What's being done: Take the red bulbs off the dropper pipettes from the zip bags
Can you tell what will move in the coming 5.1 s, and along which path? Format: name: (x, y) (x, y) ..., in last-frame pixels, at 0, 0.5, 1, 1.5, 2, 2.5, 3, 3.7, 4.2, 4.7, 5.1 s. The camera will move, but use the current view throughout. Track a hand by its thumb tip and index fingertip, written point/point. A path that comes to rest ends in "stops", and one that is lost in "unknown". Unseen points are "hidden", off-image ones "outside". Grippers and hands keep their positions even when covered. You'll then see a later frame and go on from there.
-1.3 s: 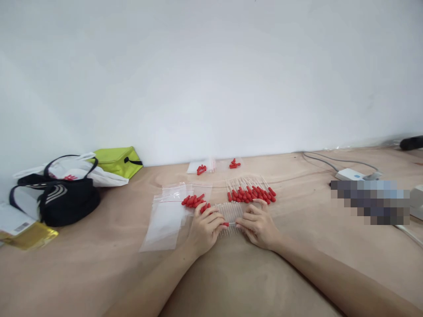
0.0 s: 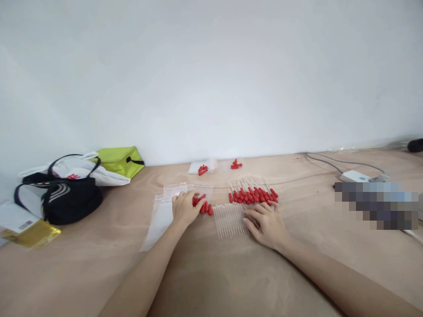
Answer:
red rubber bulb: (231, 198) (230, 197) (220, 199) (222, 222) (227, 222) (227, 227) (218, 223) (208, 202) hidden hidden hidden
glass pipette tube: (229, 187) (229, 187) (221, 191) (235, 216) (239, 220) (239, 225) (249, 221) (249, 220) hidden hidden hidden
red rubber bulb: hidden hidden hidden hidden hidden hidden hidden (235, 195) (234, 193) (228, 191) (218, 223)
glass pipette tube: hidden hidden hidden hidden hidden hidden hidden (232, 184) (231, 183) (226, 183) (231, 215)
left hand: (203, 199)/(199, 196) (230, 202)/(223, 202) (222, 199)/(219, 205) (217, 223)/(217, 224) (227, 224)/(229, 220) (223, 225)/(225, 230) (215, 222)/(220, 225) (214, 200)/(211, 201) (239, 192)/(232, 200) (227, 195)/(225, 200) (213, 227)/(215, 226)
right hand: (246, 218)/(243, 214) (247, 215)/(244, 208) (249, 212)/(246, 210) (243, 221)/(237, 207) (241, 221)/(237, 220) (242, 225)/(241, 227) (249, 221)/(246, 223) (255, 213)/(249, 213) (251, 213)/(246, 214) (252, 211)/(248, 206) (242, 220)/(236, 206)

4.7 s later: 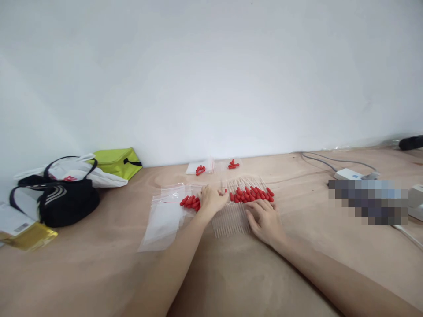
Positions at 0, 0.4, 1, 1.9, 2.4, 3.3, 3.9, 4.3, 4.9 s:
red rubber bulb: (225, 191) (215, 222) (224, 225) (192, 200) hidden hidden hidden hidden hidden
glass pipette tube: (223, 183) (228, 214) (235, 223) (249, 214) (247, 220) hidden hidden hidden hidden
red rubber bulb: hidden hidden hidden hidden (233, 198) (217, 188) (220, 220) (223, 224) (218, 227)
glass pipette tube: hidden hidden hidden hidden hidden (218, 179) (233, 218) (235, 223) (238, 225)
left hand: (225, 194)/(223, 200) (211, 226)/(212, 226) (225, 225)/(226, 226) (194, 200)/(196, 194) (208, 198)/(207, 199) (218, 189)/(217, 192) (218, 222)/(219, 223) (225, 228)/(226, 222) (214, 225)/(214, 230)
right hand: (249, 210)/(245, 206) (239, 220)/(232, 206) (239, 224)/(235, 225) (254, 210)/(249, 210) (247, 218)/(245, 216) (251, 208)/(248, 210) (239, 223)/(232, 216) (238, 222)/(234, 223) (246, 223)/(244, 227)

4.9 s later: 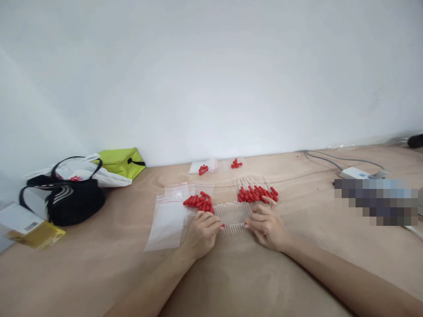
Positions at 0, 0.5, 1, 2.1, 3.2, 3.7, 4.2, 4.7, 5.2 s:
red rubber bulb: (222, 226) (198, 199) hidden hidden hidden hidden hidden hidden hidden
glass pipette tube: (242, 225) (258, 213) (254, 218) hidden hidden hidden hidden hidden hidden
red rubber bulb: hidden hidden (240, 197) (221, 215) (230, 229) (230, 230) (228, 230) (200, 199) hidden
glass pipette tube: hidden hidden hidden (236, 206) (242, 229) (242, 229) (243, 228) (260, 214) (256, 218)
left hand: (218, 224)/(218, 229) (200, 201)/(202, 195) (218, 199)/(216, 199) (217, 218)/(217, 220) (229, 227)/(228, 233) (227, 228)/(229, 235) (223, 227)/(225, 233) (202, 200)/(203, 195) (216, 198)/(213, 199)
right hand: (250, 222)/(248, 226) (264, 209)/(258, 209) (253, 220)/(252, 214) (250, 220)/(246, 200) (245, 228)/(241, 229) (246, 229)/(243, 230) (252, 226)/(248, 229) (267, 210)/(262, 210) (255, 217)/(254, 210)

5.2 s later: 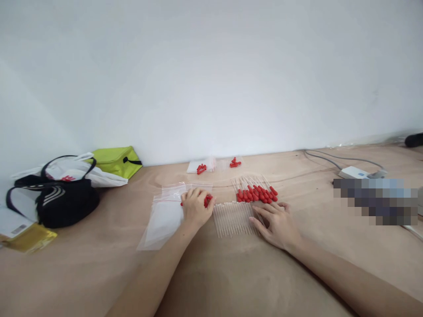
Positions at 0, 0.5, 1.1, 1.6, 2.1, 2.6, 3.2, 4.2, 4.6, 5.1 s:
red rubber bulb: (239, 196) (238, 195) (228, 195) (231, 225) (231, 226) (231, 231) (192, 198) (192, 200) hidden hidden
glass pipette tube: hidden hidden (235, 186) (244, 221) (243, 226) (243, 230) (260, 211) (258, 217) hidden hidden
red rubber bulb: hidden hidden hidden hidden hidden hidden hidden hidden (255, 190) (250, 204)
left hand: (214, 198)/(211, 199) (245, 196)/(239, 197) (231, 197)/(231, 201) (222, 225)/(223, 229) (231, 226)/(231, 228) (225, 229)/(231, 236) (193, 207)/(197, 199) (199, 197)/(197, 200) (211, 207)/(207, 213) (214, 212)/(217, 202)
right hand: (254, 217)/(253, 211) (255, 213)/(253, 209) (257, 211)/(254, 206) (247, 221)/(239, 216) (246, 225)/(242, 226) (248, 229)/(245, 231) (265, 209)/(261, 210) (258, 208)/(256, 208) (251, 188)/(254, 192) (255, 206)/(254, 205)

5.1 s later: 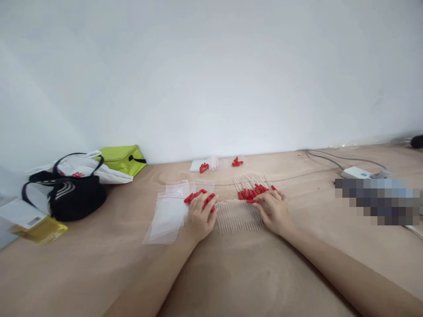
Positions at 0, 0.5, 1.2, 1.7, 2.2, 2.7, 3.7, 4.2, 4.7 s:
red rubber bulb: (251, 202) (240, 218) (253, 213) (263, 204) (259, 203) hidden hidden hidden hidden
glass pipette tube: (238, 201) (228, 220) (214, 215) (214, 210) (218, 219) hidden hidden hidden hidden
red rubber bulb: hidden hidden hidden hidden hidden (265, 198) (238, 217) (238, 225) (239, 227)
glass pipette tube: hidden hidden hidden hidden hidden hidden (225, 219) (227, 226) (228, 228)
left hand: (216, 209)/(219, 199) (229, 219)/(231, 221) (213, 217)/(215, 223) (209, 214)/(217, 207) (224, 229)/(222, 219) (226, 234)/(222, 216) (225, 219)/(227, 219) (229, 224)/(228, 228) (229, 225)/(229, 229)
right hand: (256, 204)/(255, 203) (245, 220)/(241, 218) (254, 215)/(250, 217) (265, 206)/(267, 206) (259, 206)/(262, 206) (256, 197)/(259, 195) (243, 221)/(240, 218) (241, 226)/(238, 225) (243, 227)/(240, 230)

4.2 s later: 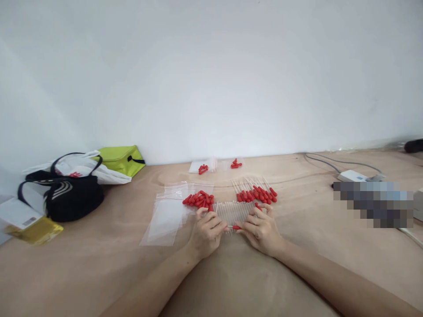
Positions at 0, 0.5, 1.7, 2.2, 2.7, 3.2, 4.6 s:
red rubber bulb: (237, 227) (237, 229) (262, 203) hidden hidden hidden hidden
glass pipette tube: (226, 228) (226, 230) (215, 215) (216, 219) hidden hidden hidden
red rubber bulb: hidden hidden hidden (272, 194) (269, 194) (254, 205) (238, 228)
glass pipette tube: hidden hidden hidden hidden (262, 186) (243, 198) (228, 228)
left hand: (228, 225)/(227, 230) (228, 227)/(227, 231) (218, 219)/(219, 208) (222, 239)/(220, 212) (219, 236)/(217, 211) (218, 221)/(217, 202) (229, 226)/(230, 229)
right hand: (239, 227)/(236, 227) (242, 229)/(239, 232) (262, 204)/(260, 204) (264, 191)/(265, 192) (264, 193)/(263, 194) (261, 208)/(257, 205) (244, 229)/(239, 231)

